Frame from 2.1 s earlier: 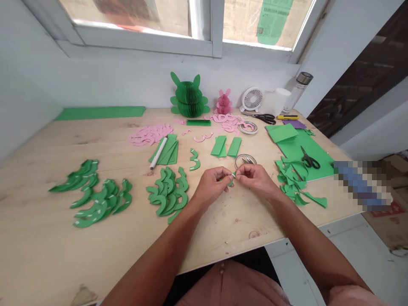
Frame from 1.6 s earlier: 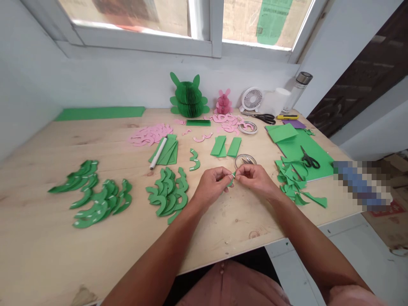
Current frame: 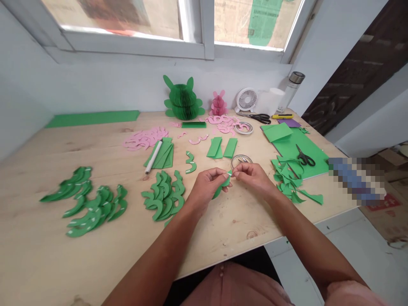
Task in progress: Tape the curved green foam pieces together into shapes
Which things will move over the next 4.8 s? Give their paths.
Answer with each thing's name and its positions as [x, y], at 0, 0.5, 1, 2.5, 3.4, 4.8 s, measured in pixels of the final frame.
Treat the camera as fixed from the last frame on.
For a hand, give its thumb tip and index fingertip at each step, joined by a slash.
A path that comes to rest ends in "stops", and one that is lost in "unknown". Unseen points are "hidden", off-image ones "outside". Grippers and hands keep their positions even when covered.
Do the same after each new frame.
curved green foam piece: [224, 183] [226, 184] [226, 185] [228, 190] [231, 173] [225, 168]
right hand: [233, 175]/[235, 178] [231, 176]/[235, 177] [231, 177]/[235, 178] [232, 176]/[235, 178] [239, 167]/[240, 170] [249, 162]/[246, 161]

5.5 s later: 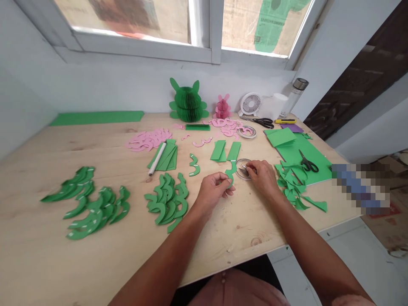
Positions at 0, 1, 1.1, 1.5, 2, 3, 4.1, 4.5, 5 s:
right hand: [249, 168]/[246, 169] [250, 168]/[249, 171] [250, 168]/[248, 171] [250, 168]/[249, 172] [249, 170]/[248, 172] [253, 168]/[252, 172] [242, 173]/[242, 177] [237, 178]/[236, 182] [237, 180]/[234, 182]

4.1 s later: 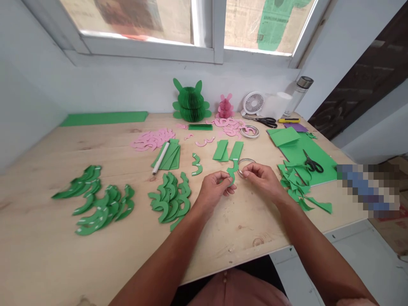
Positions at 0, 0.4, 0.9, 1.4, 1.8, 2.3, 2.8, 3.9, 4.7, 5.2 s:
right hand: [244, 173]/[244, 176] [239, 178]/[238, 181] stops

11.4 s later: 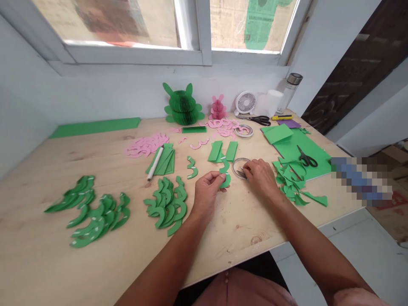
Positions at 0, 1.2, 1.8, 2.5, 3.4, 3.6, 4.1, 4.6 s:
curved green foam piece: [225, 172] [225, 172] [224, 172] [223, 172] [234, 168] stops
right hand: [246, 169]/[244, 172] [247, 168]/[246, 170] [245, 168]/[245, 171] [240, 168]/[240, 173] [238, 174]/[238, 177] [239, 172]/[239, 176] [236, 175]/[238, 180] [236, 176]/[235, 180]

